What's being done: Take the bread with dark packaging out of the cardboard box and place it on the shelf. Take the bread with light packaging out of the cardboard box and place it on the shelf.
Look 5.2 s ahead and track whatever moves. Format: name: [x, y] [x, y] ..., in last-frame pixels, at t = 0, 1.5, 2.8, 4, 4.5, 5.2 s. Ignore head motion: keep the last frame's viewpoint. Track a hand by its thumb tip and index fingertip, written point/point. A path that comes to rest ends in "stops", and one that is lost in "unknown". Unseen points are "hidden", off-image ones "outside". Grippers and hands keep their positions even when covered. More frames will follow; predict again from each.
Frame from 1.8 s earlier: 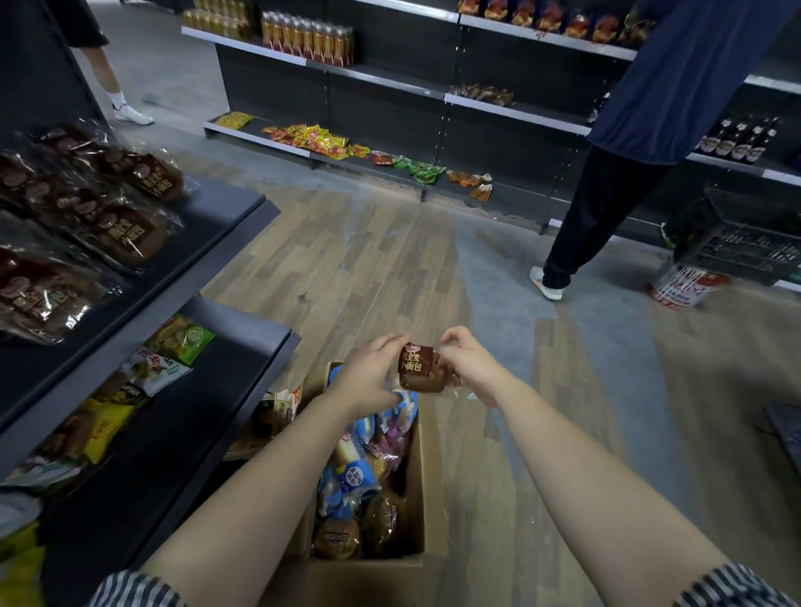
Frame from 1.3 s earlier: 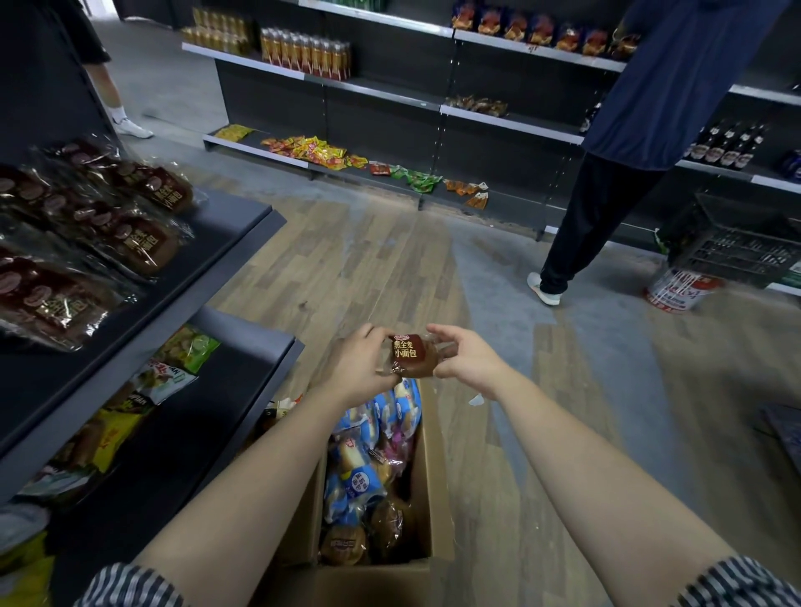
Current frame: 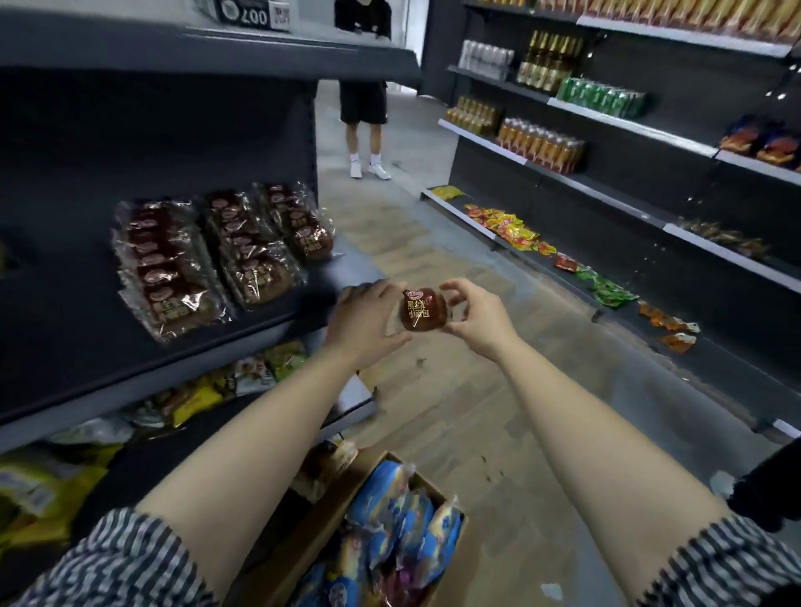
bread in dark brown wrapper: [423, 309] [323, 255] stops
left hand: [413, 333]/[403, 285] [315, 271]/[295, 224] [447, 396]/[452, 336] outside/[341, 547] outside/[327, 597] outside/[341, 606]
right hand: [441, 330]/[442, 291] [359, 274]/[347, 232] [496, 402]/[519, 366] outside outside outside

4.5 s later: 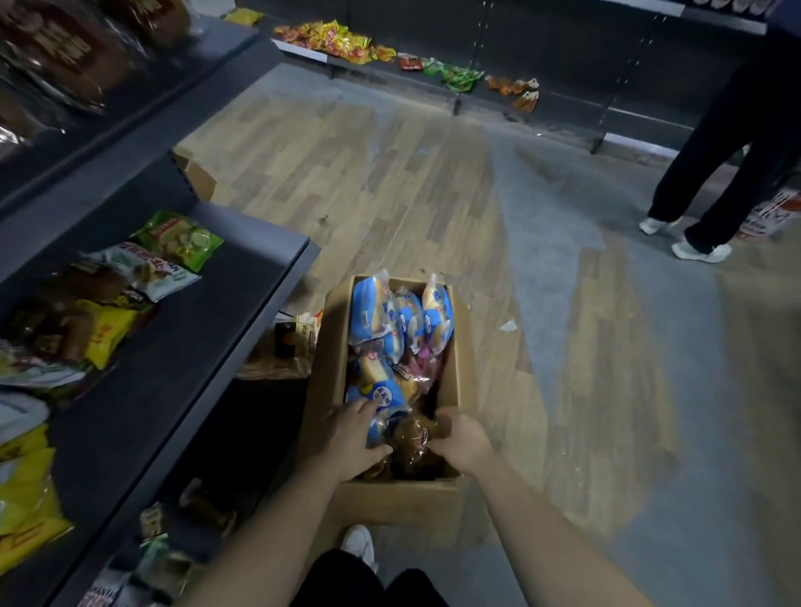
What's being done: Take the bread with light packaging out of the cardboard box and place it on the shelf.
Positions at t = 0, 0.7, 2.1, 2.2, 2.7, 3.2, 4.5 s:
round golden bread in clear wrapper: [413, 444] [411, 435] [447, 373] [453, 371] [449, 342] [242, 251] hidden
left hand: [395, 442]/[379, 392] [403, 443]/[390, 398] [443, 414]/[429, 331] [443, 410]/[435, 331] [451, 386]/[415, 289] [249, 315]/[171, 203] unknown
right hand: [430, 446]/[439, 414] [421, 437]/[419, 419] [467, 337]/[471, 346] [489, 346]/[482, 330] [468, 380]/[482, 291] [318, 280]/[286, 165] outside

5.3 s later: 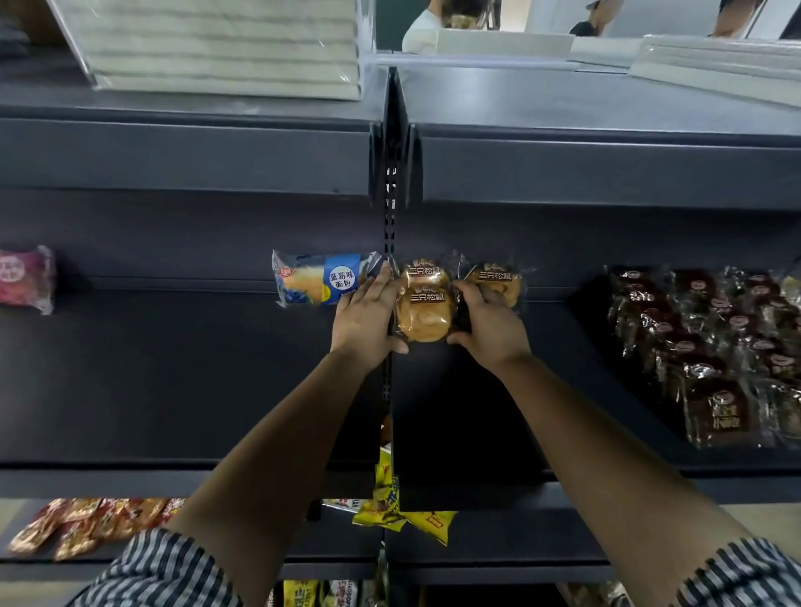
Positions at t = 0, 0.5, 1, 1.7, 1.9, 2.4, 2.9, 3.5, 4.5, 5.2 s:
left hand: [405, 348]/[398, 271] [409, 349]/[393, 269] [503, 379]/[489, 299] outside outside outside outside outside outside outside
right hand: [451, 340]/[459, 283] [454, 350]/[476, 277] [532, 389]/[548, 338] outside outside outside outside outside outside outside

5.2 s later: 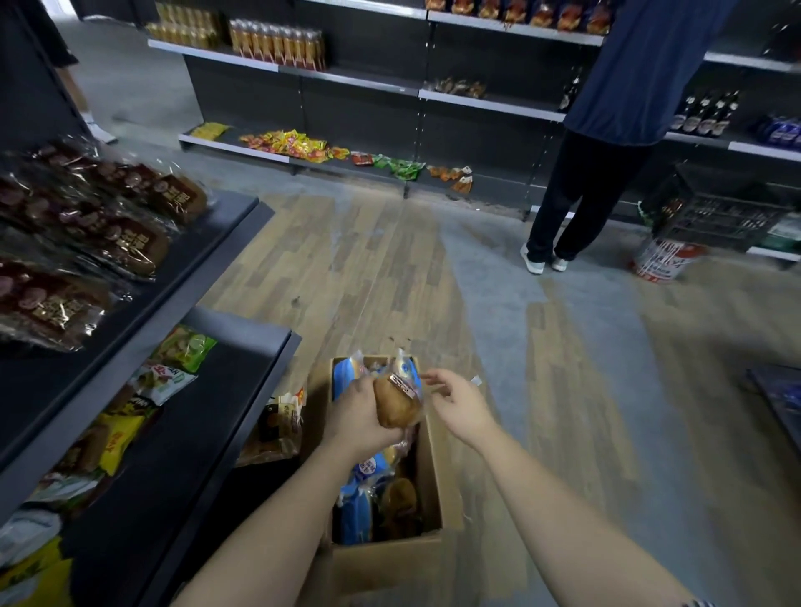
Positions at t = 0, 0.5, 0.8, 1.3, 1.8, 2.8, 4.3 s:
round golden bread in clear wrapper: [397, 399] [403, 381] [419, 386] [389, 356] [226, 340] outside outside
left hand: [407, 435]/[377, 381] [427, 403]/[372, 376] [410, 424]/[386, 346] [371, 386]/[369, 324] [221, 388]/[185, 315] outside outside
right hand: [427, 399]/[418, 376] [417, 425]/[423, 346] [434, 417]/[439, 365] [406, 384]/[407, 328] [256, 361]/[246, 294] outside outside

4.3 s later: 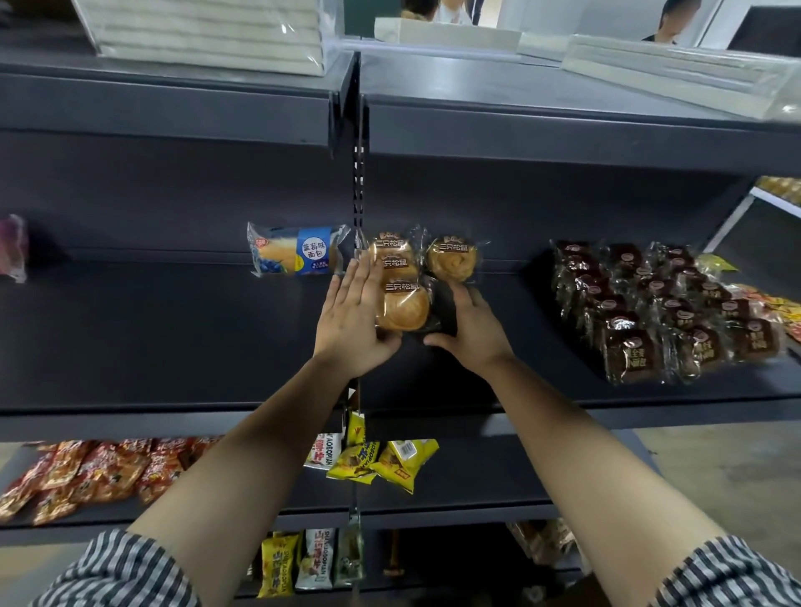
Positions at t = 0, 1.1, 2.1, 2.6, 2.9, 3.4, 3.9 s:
left hand: [398, 330]/[374, 257] outside outside outside outside outside outside
right hand: [426, 339]/[448, 272] outside outside outside outside outside outside

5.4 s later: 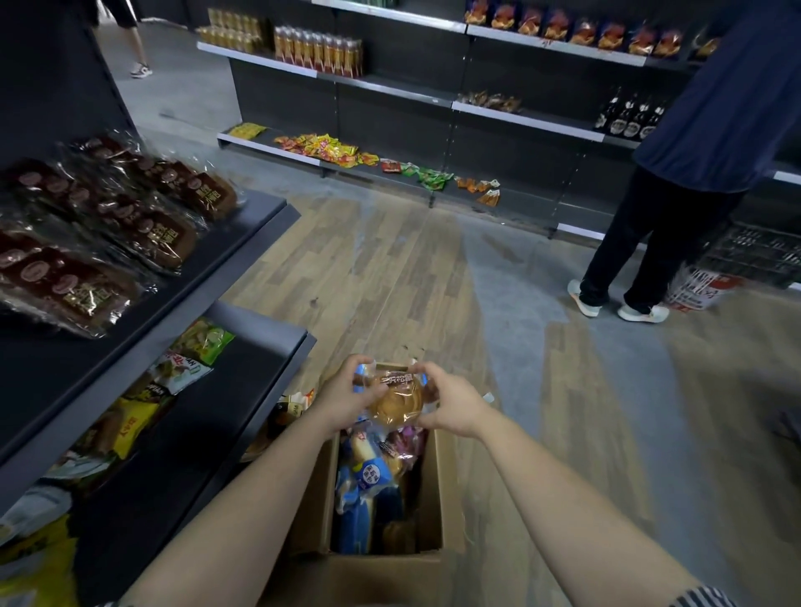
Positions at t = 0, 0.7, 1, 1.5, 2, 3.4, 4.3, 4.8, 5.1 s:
round golden bread in clear wrapper: [398, 398] [358, 327] [284, 285] [79, 287] outside outside outside stops
left hand: [387, 393]/[375, 361] [350, 359]/[335, 289] [284, 322]/[254, 249] [99, 339]/[2, 257] outside outside outside outside [113, 369]/[6, 283]
right hand: [416, 425]/[408, 371] [385, 351]/[377, 297] [303, 299]/[302, 251] [134, 301]/[100, 238] outside outside outside outside [161, 327]/[126, 262]

